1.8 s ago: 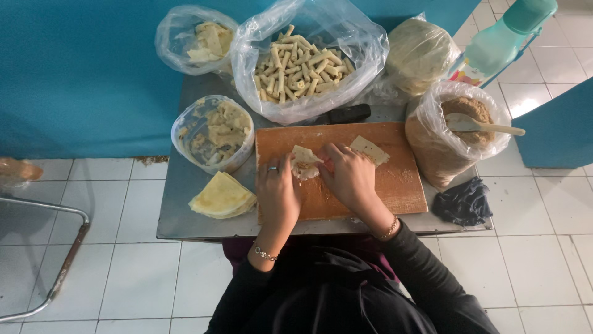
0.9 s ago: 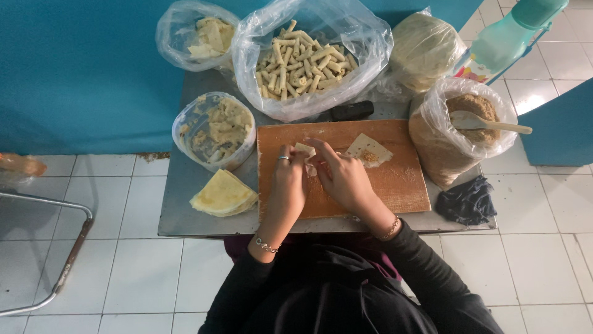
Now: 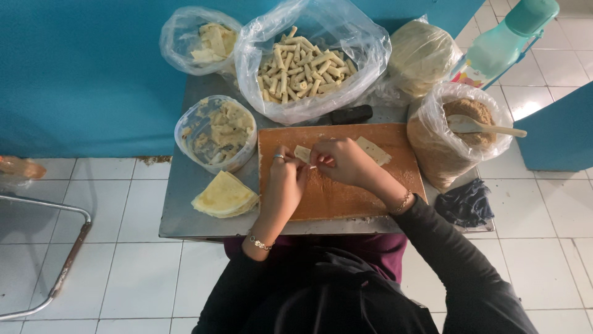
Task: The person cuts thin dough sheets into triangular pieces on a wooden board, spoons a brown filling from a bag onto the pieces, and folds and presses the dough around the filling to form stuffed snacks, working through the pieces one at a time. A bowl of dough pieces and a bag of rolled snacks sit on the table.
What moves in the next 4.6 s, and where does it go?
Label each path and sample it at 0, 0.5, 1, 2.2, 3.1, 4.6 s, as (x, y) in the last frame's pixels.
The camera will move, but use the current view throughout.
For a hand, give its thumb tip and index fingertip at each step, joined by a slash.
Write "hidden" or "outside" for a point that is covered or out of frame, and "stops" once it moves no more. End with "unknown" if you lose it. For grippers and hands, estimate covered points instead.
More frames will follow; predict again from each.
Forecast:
left hand: (308, 168)/(304, 166) (306, 171)/(302, 167) (303, 168)/(300, 163) (298, 165)/(299, 155) (289, 168)/(290, 168) (315, 160)/(309, 157)
right hand: (318, 166)/(315, 159) (321, 166)/(315, 159) (316, 165)/(312, 161) (308, 163)/(307, 155) (307, 159)/(306, 153) (320, 84)/(321, 69)

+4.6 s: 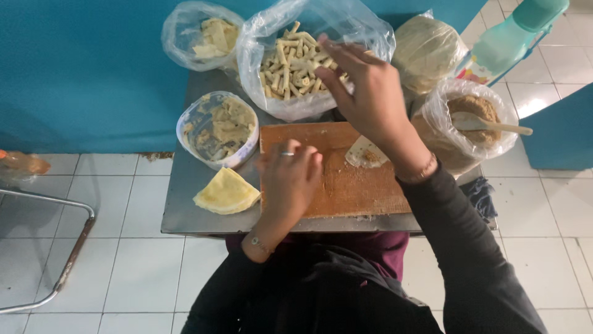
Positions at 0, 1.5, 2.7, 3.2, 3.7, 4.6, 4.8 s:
filled dough wrapper: (366, 154) (374, 152) (367, 151) (366, 146) (366, 149) (364, 141) (365, 140)
left hand: (317, 157)/(312, 153) (363, 151)/(372, 139) (361, 169)/(357, 156) (362, 158)/(358, 153) (366, 154)/(365, 147) (360, 153)/(361, 147) (352, 156)/(362, 151)
right hand: (323, 80)/(324, 65) (374, 155)/(389, 130) (378, 164)/(375, 139) (376, 163)/(375, 150) (374, 151)/(371, 146) stops

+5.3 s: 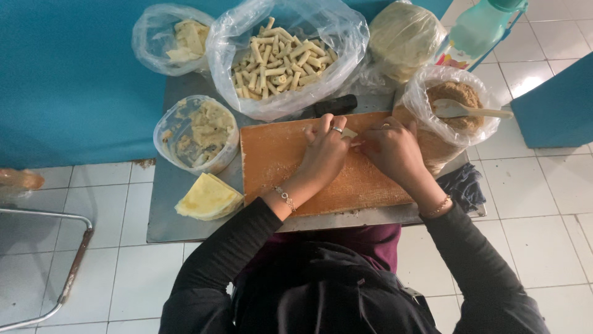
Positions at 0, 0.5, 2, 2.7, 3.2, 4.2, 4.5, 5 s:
triangular dough wrapper: hidden hidden hidden (216, 191) (222, 194) (333, 178) (315, 188) (316, 187)
left hand: (343, 148)/(350, 140) (338, 148)/(339, 148) (216, 198)/(197, 183) (199, 198)/(199, 191) (210, 204)/(207, 193) (309, 192)/(309, 187) (314, 198)/(312, 195) (317, 202)/(317, 200)
right hand: (362, 147)/(358, 141) (364, 146)/(356, 138) (307, 130)/(304, 116) (231, 204)/(222, 181) (248, 219)/(245, 214) (353, 170)/(352, 166) (340, 187)/(345, 173) (326, 205)/(326, 197)

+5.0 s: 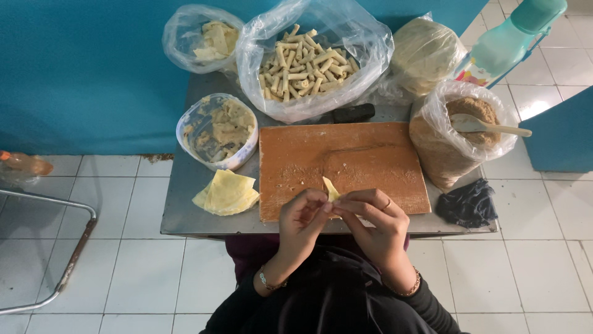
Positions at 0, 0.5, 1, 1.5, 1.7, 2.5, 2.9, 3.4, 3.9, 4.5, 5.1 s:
triangular dough wrapper: (331, 191) (325, 194) (330, 192) (331, 195) (328, 196) (358, 189) (441, 179) (396, 178) (408, 177) (404, 185) (404, 185)
triangular dough wrapper: hidden hidden hidden hidden hidden (326, 193) (323, 191) (350, 190) (344, 197) (341, 197) (331, 197)
left hand: (330, 206)/(330, 205) (341, 215)/(341, 212) (341, 215)/(341, 208) (341, 218)/(343, 210) (337, 214)/(337, 207) (300, 197)/(299, 199) (310, 193)/(310, 198) (335, 198)/(328, 196) (318, 208)/(315, 201) (324, 209)/(319, 197) (244, 197)/(229, 183)
right hand: (340, 210)/(341, 201) (347, 214)/(350, 206) (351, 203)/(351, 200) (350, 210)/(351, 205) (352, 204)/(352, 199) (393, 179)/(382, 171) (462, 176)/(451, 173) (385, 192)/(387, 186) (369, 195)/(369, 185) (349, 189)/(349, 173) (330, 197)/(327, 181)

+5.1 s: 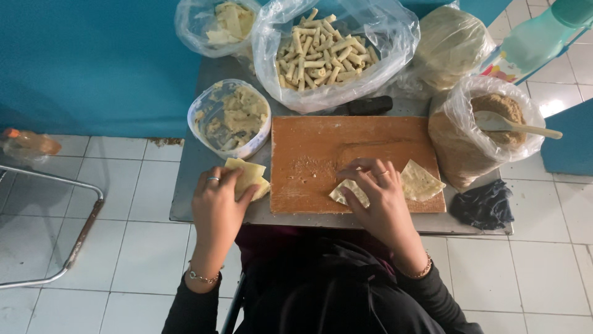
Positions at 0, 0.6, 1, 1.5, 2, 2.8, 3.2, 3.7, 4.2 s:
triangular dough wrapper: (348, 193) (370, 189) stops
stack of yellow dough wrappers: (247, 178) (296, 169) (350, 172) (342, 179) (334, 190) (343, 183) (337, 180) (343, 182) (324, 185)
left hand: (253, 186)/(239, 171) (288, 190)/(289, 179) (327, 185)/(325, 174) (334, 200)/(336, 201) (338, 210)/(339, 206) (345, 207)/(340, 204) (333, 198)/(325, 198) (337, 205)/(333, 203) (306, 191)/(297, 187)
right hand: (342, 191)/(340, 174) (320, 171)/(298, 161) (370, 176)/(365, 151) (343, 202)/(353, 188) (352, 195)/(355, 193) (350, 189)/(352, 186) (355, 185)/(354, 181) (344, 190)/(348, 183) (372, 181)/(377, 183)

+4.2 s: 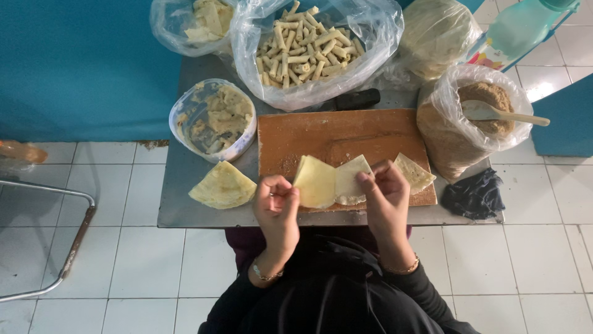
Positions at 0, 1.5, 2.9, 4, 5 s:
stack of yellow dough wrappers: (314, 182) (321, 171) (341, 198) (299, 178) (313, 205)
triangular dough wrapper: (352, 179) (290, 178) stops
triangular dough wrapper: hidden hidden hidden (318, 194) (322, 217)
left hand: (296, 189)/(287, 185) (311, 201)/(311, 186) (337, 213)/(330, 209) (288, 190)/(272, 177) (302, 194)/(291, 181)
right hand: (362, 176)/(368, 177) (318, 206)/(330, 186) (343, 211)/(345, 205) (351, 203)/(344, 201) (332, 230)/(321, 223)

